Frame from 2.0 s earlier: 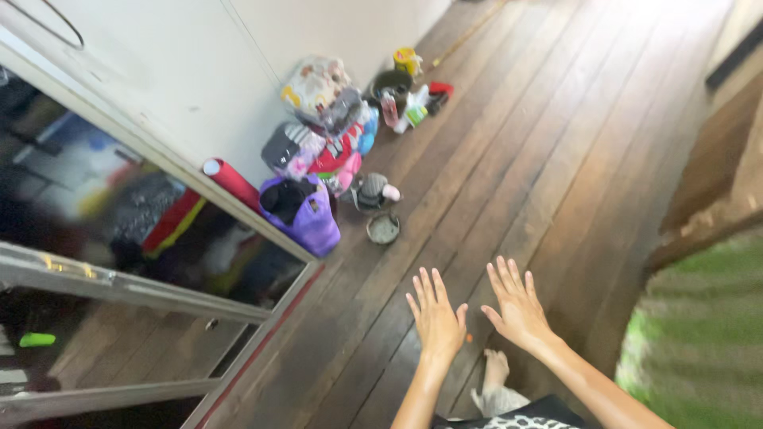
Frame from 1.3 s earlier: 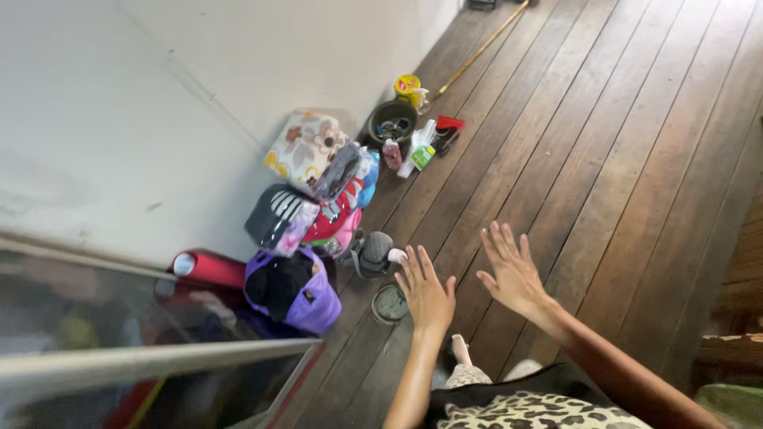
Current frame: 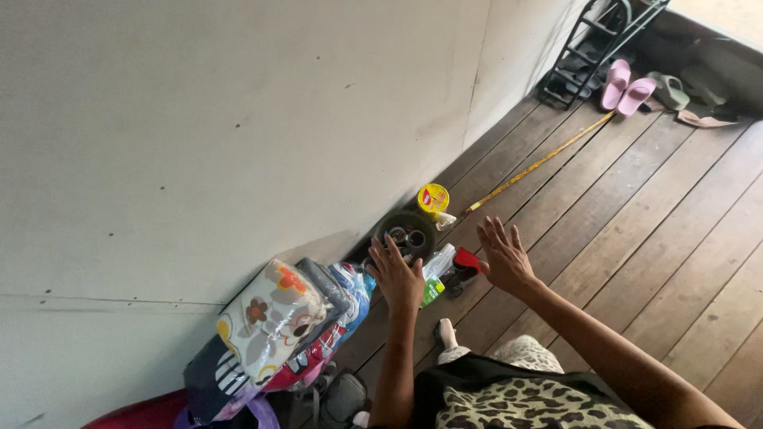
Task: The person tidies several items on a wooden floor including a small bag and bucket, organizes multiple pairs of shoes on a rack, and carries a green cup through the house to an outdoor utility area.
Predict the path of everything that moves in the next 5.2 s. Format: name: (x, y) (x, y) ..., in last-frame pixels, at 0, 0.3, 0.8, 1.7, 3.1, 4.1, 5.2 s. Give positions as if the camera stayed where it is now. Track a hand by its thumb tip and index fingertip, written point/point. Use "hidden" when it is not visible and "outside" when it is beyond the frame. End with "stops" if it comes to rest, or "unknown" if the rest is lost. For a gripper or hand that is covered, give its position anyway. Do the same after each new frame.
spray bottle with yellow and white trigger: (444, 220) (444, 220) (444, 220) (403, 225) (387, 223) stops
clear bottle of pink liquid: (389, 286) (389, 286) (389, 286) (389, 286) (393, 265) (373, 262) (384, 266)
roll of clear plastic bags: (438, 263) (438, 263) (438, 263) (438, 263) (438, 263) (438, 263) (397, 256)
olive green plastic basin: (404, 236) (404, 236) (404, 236) (404, 236) (403, 237) (392, 249) (395, 248)
left hand: (421, 261)/(385, 235) (412, 232)/(382, 215) (432, 251)/(417, 233) (404, 244)/(391, 236) (395, 261)/(387, 264) (360, 254)/(352, 256) (361, 265)/(361, 260)
right hand: (479, 264)/(480, 224) (460, 229)/(457, 201) (449, 225)/(445, 209) (408, 226)/(405, 220) (418, 228)/(413, 218) (417, 249)/(416, 246) (418, 260)/(412, 250)

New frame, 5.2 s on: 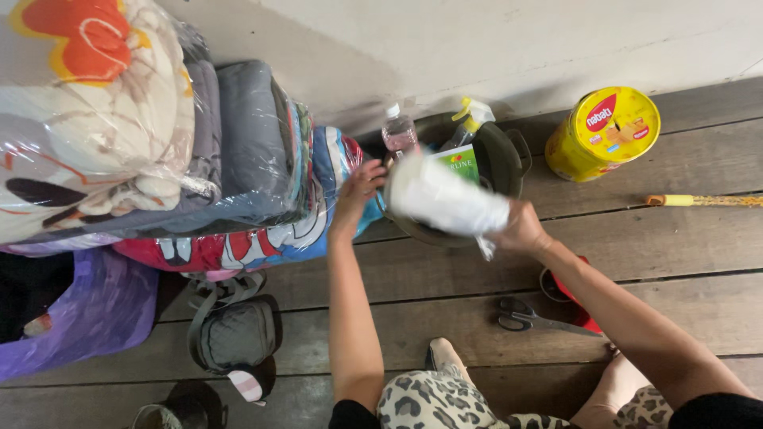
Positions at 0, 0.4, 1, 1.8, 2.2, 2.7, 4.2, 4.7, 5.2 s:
roll of clear plastic bags: (447, 199) (452, 133) (413, 147) stops
black-handled scissors: (531, 318) (531, 318) (531, 318) (510, 303) (444, 227) hidden hidden hidden (443, 227)
red tape dispenser: (568, 290) (568, 290) (568, 290) (572, 259) (501, 187) (481, 178) hidden hidden (450, 225)
grey quilted shoulder bag: (236, 335) (236, 335) (236, 335) (236, 335) (236, 335) (236, 335) (254, 319) (330, 334) (337, 342)
small pink pouch: (244, 385) (244, 385) (244, 385) (244, 385) (244, 385) (244, 385) (238, 356) (293, 356) (306, 356)
left hand: (364, 167)/(377, 161) (456, 187)/(450, 165) (513, 235)/(510, 209) (508, 313)/(505, 299) (456, 220)/(446, 220) (453, 218)/(446, 199) (265, 343)/(244, 356) (302, 351)/(307, 353) (304, 356)/(299, 351)
right hand: (482, 232)/(483, 205) (455, 195)/(462, 159) (551, 247)/(567, 219) (566, 269)/(589, 218) (507, 199)/(518, 147) (480, 198)/(490, 166) (290, 315)/(277, 290) (314, 316)/(303, 302) (309, 329)/(301, 328)

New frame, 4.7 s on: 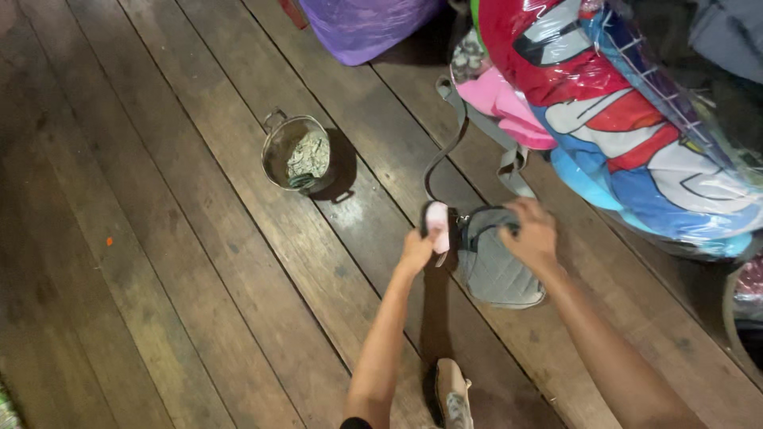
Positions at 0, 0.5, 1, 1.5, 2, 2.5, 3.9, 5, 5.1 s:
grey quilted shoulder bag: (501, 259) (510, 278) (522, 244) (529, 250) (528, 244) (539, 239) (509, 244) (536, 257) (539, 262)
small pink pouch: (438, 226) (446, 242) (477, 278) (501, 303) (483, 297) (531, 276) hidden hidden hidden
left hand: (442, 230)/(434, 232) (438, 236)/(434, 225) (471, 230)/(465, 234) (509, 256)/(506, 245) (497, 258)/(473, 229) (520, 242)/(519, 229) (519, 222)/(503, 232) (508, 248)/(489, 244) (502, 243)/(485, 241)
right hand: (505, 229)/(510, 208) (500, 238)/(494, 228) (543, 234)/(532, 223) (522, 251)/(533, 235) (554, 245)/(562, 240) (542, 249)/(548, 250) (538, 272)/(536, 264) (541, 278)/(546, 238) (540, 269)/(543, 250)

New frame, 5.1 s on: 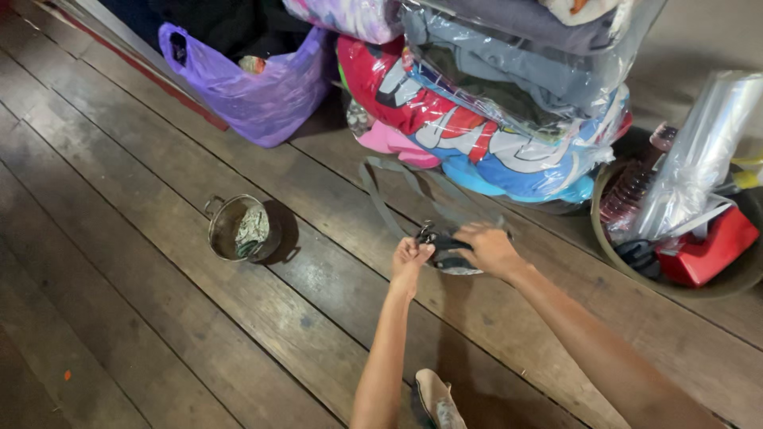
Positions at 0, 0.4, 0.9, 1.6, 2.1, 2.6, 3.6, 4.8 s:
grey quilted shoulder bag: (457, 250) (442, 264) (484, 262) (743, 353) outside (758, 344) outside (735, 218)
left hand: (430, 248)/(416, 250) (407, 248)/(397, 253) (479, 275)/(466, 245) (737, 327)/(728, 313) outside/(743, 289) outside outside (749, 214)/(719, 155)
right hand: (456, 254)/(453, 238) (429, 256)/(431, 247) (489, 266)/(487, 251) outside outside outside outside (741, 193)/outside

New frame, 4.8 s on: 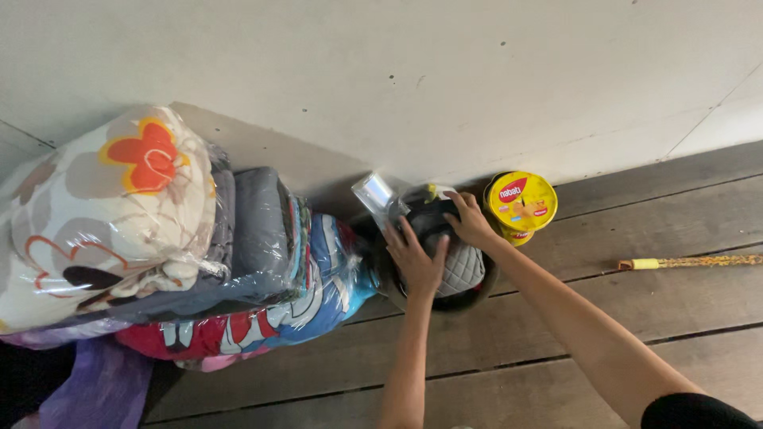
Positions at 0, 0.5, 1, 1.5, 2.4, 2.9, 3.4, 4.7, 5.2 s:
grey quilted shoulder bag: (444, 244) (448, 226) (448, 226) hidden hidden hidden hidden hidden hidden
left hand: (444, 240)/(401, 220) (451, 236)/(427, 217) outside outside outside outside outside outside outside
right hand: (445, 217)/(446, 194) (536, 261)/(533, 244) outside outside outside outside outside outside outside

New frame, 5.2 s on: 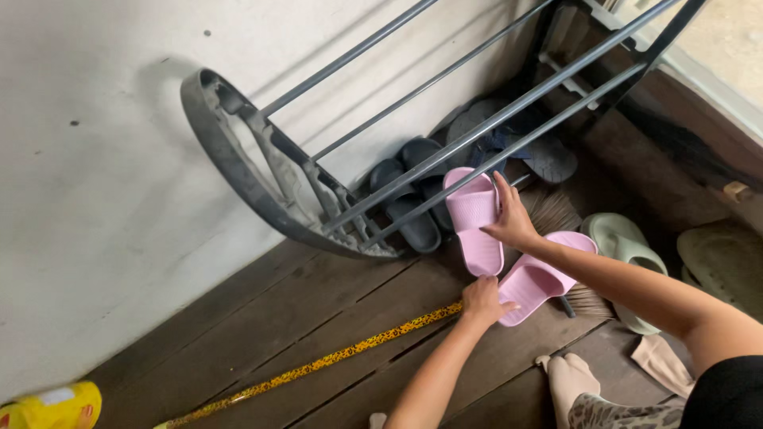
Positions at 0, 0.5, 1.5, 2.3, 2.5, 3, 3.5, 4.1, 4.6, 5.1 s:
pink slide sandal: (473, 220) (472, 204) (567, 201) (433, 129) (428, 126) (429, 132) stops
pink slide sandal: (545, 278) (467, 287) (416, 214) (370, 178) (366, 169) (373, 172) stops
left hand: (515, 306)/(493, 288) (431, 308)/(427, 296) (394, 260)/(397, 238) (423, 231)/(346, 207) (424, 232)/(355, 209) (431, 253)/(432, 260) (426, 244)/(426, 248) (464, 249)/(466, 251) (494, 220)/(491, 215) (506, 219)/(494, 212)
right hand: (485, 229)/(498, 178) (483, 228)/(502, 202) (590, 181)/(580, 173) (459, 153)/(456, 122) (455, 151)/(456, 107) (476, 234)/(480, 231) (467, 221)/(466, 222) (510, 211)/(512, 216) (510, 206)/(503, 203) (556, 186)/(562, 183)

